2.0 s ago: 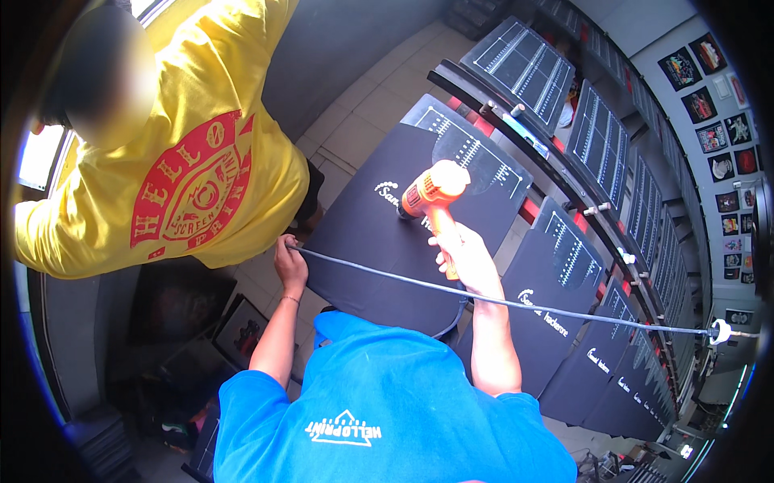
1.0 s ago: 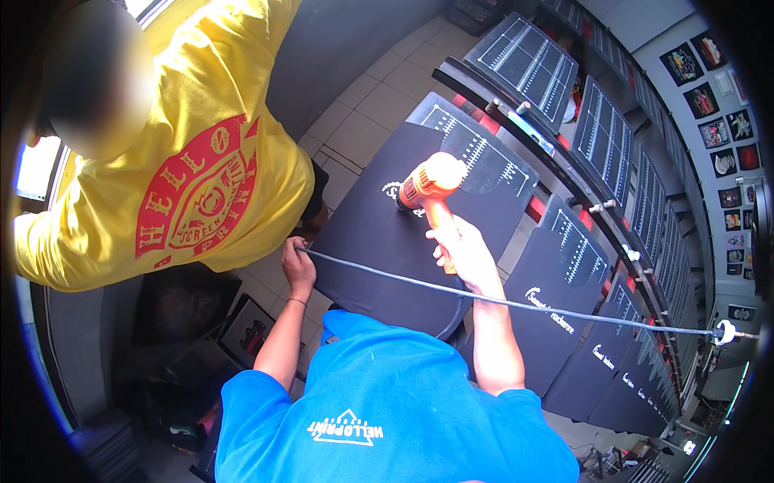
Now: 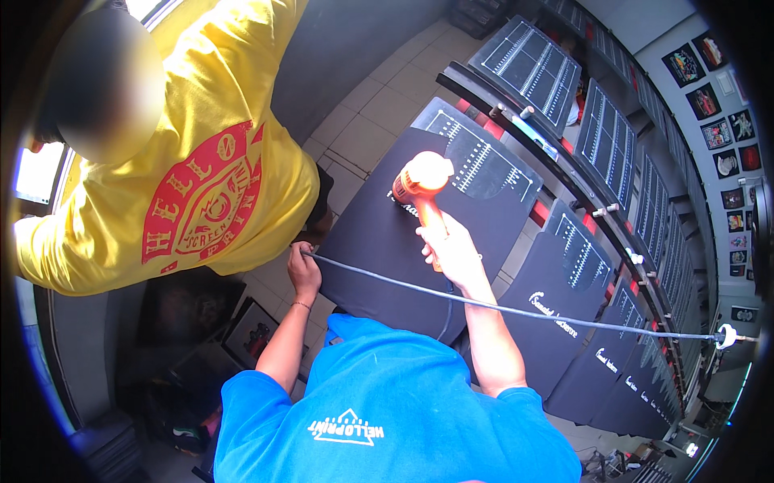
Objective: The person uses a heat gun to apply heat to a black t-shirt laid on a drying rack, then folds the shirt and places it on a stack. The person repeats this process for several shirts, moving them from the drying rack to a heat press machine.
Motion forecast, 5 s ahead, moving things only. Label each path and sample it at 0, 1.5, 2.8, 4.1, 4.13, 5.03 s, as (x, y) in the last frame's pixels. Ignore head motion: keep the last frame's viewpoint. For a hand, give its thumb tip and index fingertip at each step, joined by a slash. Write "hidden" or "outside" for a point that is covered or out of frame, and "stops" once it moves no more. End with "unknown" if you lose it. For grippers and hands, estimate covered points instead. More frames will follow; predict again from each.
orange heat gun: (423, 184) (414, 181) (439, 183) (479, 222) (482, 223) (539, 316)
dark power cord with white plug: (514, 310) (512, 309) (512, 312) (520, 298) (521, 297) (549, 267)
left hand: (304, 244)/(309, 248) (305, 245)/(308, 247) (306, 245)/(309, 249) (305, 242)/(311, 244) (305, 242)/(311, 243) (271, 278)/(272, 278)
right hand: (421, 230)/(422, 225) (415, 225)/(415, 209) (435, 229)/(436, 217) (472, 267)/(470, 256) (476, 269)/(473, 257) (518, 349)/(512, 339)

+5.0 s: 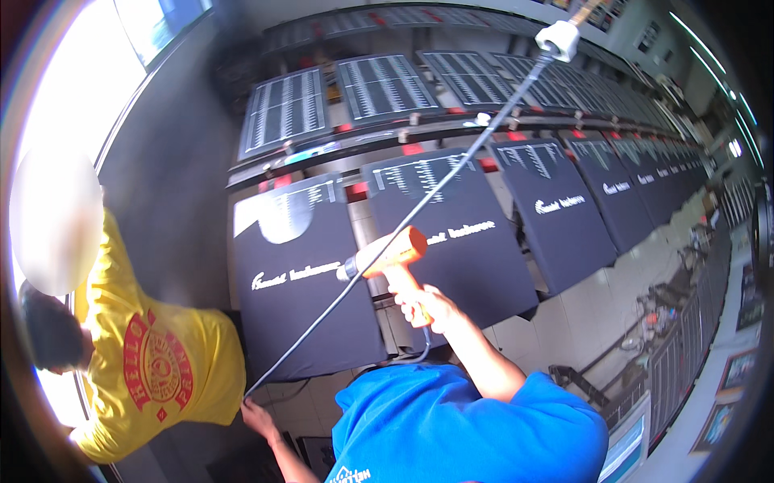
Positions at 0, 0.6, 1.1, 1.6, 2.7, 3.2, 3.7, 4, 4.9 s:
orange heat gun: (392, 256) (662, 318) (730, 230) (662, 57) (525, 111) (526, 109) (517, 111) (513, 112) (518, 107)
dark power cord with white plug: (417, 210) (675, 302) (549, 51) (542, 91) (487, 89) (457, 99) (450, 100) (457, 113) (583, 113)
left hand: (245, 397)/(248, 398) (390, 112)/(376, 73) outside (544, 49)/(530, 46) (433, 118)/(429, 123) (488, 113)/(475, 111) (487, 118)/(473, 119) (488, 117)/(473, 122) (463, 304)/(443, 305)
right hand: (403, 294)/(397, 291) (650, 344)/(641, 326) (718, 256)/(719, 239) (662, 80)/(668, 69) (537, 122)/(532, 109) (537, 120)/(532, 109) (528, 121)/(525, 109) (526, 121)/(523, 110) (554, 208)/(548, 197)

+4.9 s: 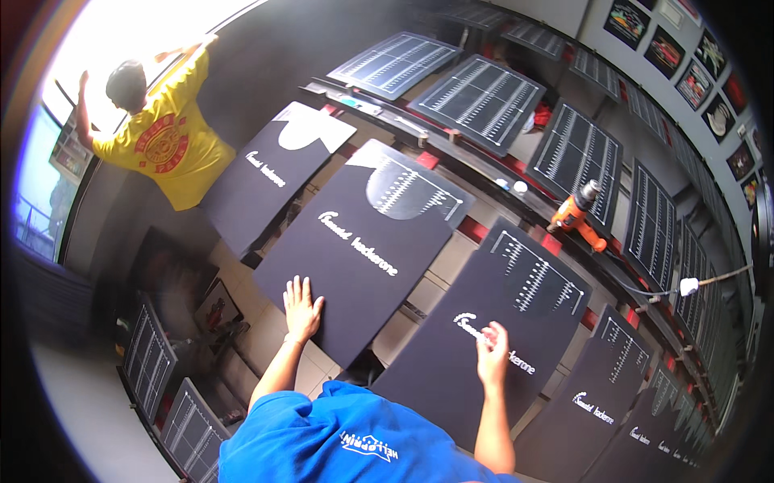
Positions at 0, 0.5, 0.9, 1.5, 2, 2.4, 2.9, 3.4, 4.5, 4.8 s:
black printed t-shirt: (256, 187) (256, 187) (265, 191) (231, 151) (237, 134) (329, 213) (288, 243) (341, 271) (344, 276) (328, 226)
left hand: (318, 298)/(304, 279) (231, 199)/(224, 192) (210, 194)/(225, 202) (178, 128)/(188, 122) (140, 85)/(152, 68) (246, 64)/(256, 54) (201, 186)/(213, 173) (245, 258)/(250, 252) (244, 275)/(253, 279) (232, 157)/(248, 155)
right hand: (482, 337)/(493, 324) (265, 287)/(273, 271) (256, 257)/(269, 270) (274, 162)/(275, 162) (188, 217)/(245, 142) (507, 198)/(503, 191) (379, 399)/(421, 394) (370, 399)/(387, 398) (366, 387)/(368, 383) (469, 324)/(467, 310)

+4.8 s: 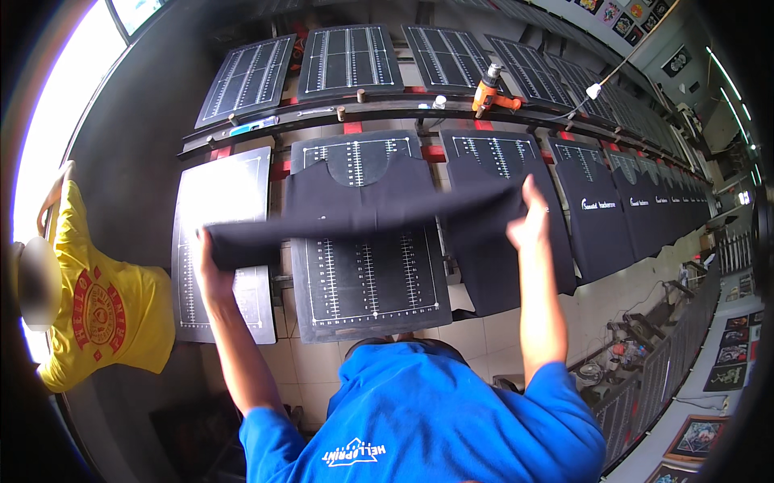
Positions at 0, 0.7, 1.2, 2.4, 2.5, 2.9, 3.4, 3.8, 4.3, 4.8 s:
black printed t-shirt: (363, 215) (539, 144) (568, 141) (508, 246) (507, 247) (503, 243) (501, 238) (506, 253) (502, 238) (505, 241)
left hand: (203, 237)/(214, 225) outside (469, 23)/(464, 23) (447, 335)/(445, 336) (451, 339)/(447, 340) (448, 341)/(440, 337) (447, 290)/(454, 294) (445, 327)/(451, 324) (444, 268)/(458, 272) (444, 269)/(452, 273)
right hand: (530, 185)/(514, 183) (701, 135)/(690, 127) (681, 138)/(672, 133) (582, 291)/(577, 289) (578, 294)/(573, 292) (573, 297)/(572, 296) (568, 263)/(548, 271) (573, 290)/(560, 293) (568, 262)/(558, 266) (575, 258)/(568, 259)

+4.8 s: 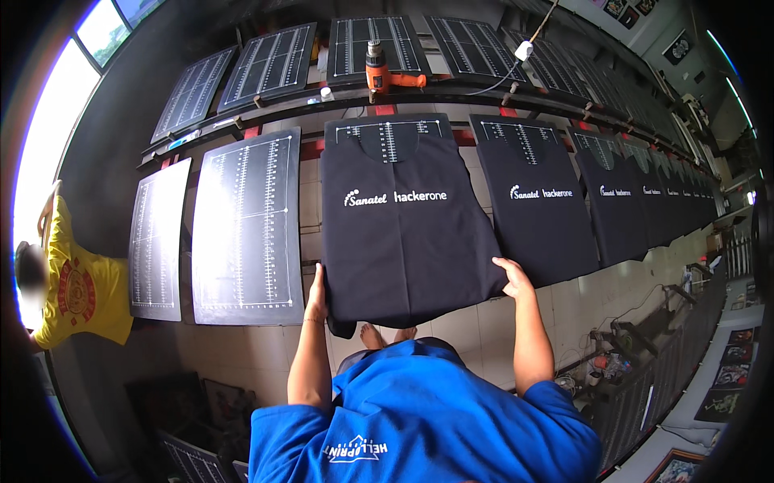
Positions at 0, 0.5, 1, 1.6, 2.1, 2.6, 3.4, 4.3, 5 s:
black printed t-shirt: (403, 235) (404, 230) (400, 137) (357, 254) (346, 203) (370, 225) stops
black printed t-shirt: (545, 215) (545, 215) (545, 215) (545, 215) (545, 215) (545, 215) (634, 205) (694, 169) (632, 212)
left hand: (318, 265)/(337, 270) (315, 260)/(325, 257) (204, 151)/(223, 145) (173, 194)/(177, 186) (235, 284)/(231, 270) (370, 270)/(367, 261) (566, 233)/(557, 224) (666, 140)/(663, 137) (587, 289)/(583, 287)
right hand: (495, 258)/(489, 258) (499, 239)/(493, 243) (593, 140)/(575, 125) (536, 144)/(530, 150) (474, 239)/(475, 244) (564, 238)/(563, 237) (649, 223)/(639, 218) (708, 169)/(703, 164) (652, 255)/(648, 257)

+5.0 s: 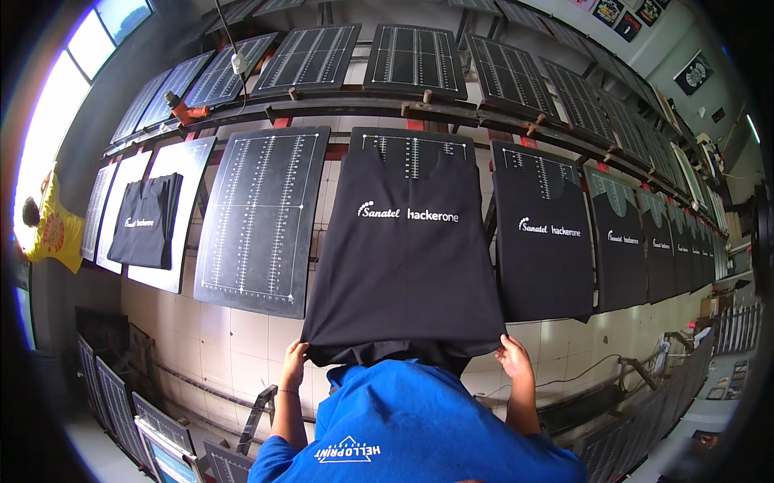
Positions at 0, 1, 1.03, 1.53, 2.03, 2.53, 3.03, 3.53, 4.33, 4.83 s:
black printed t-shirt: (406, 254) (488, 203) (506, 198) (605, 220) (622, 252) (545, 257) (543, 247) (551, 252) (642, 224) (597, 254)
left hand: (308, 341)/(312, 336) (297, 203)/(309, 175) (293, 202)/(306, 171) (509, 133)/(512, 126) (540, 266)/(519, 247) (461, 346)/(464, 345) (490, 281)/(479, 286) (493, 278)/(488, 278) (562, 184)/(568, 180) (446, 158)/(440, 147)
right hand: (503, 334)/(498, 336) (604, 221)/(585, 209) (617, 224)/(597, 210) (677, 198)/(669, 194) (664, 267)/(658, 260) (591, 321)/(587, 321) (588, 270)/(572, 279) (593, 279)/(585, 284) (693, 236)/(686, 222) (660, 221)/(654, 217)

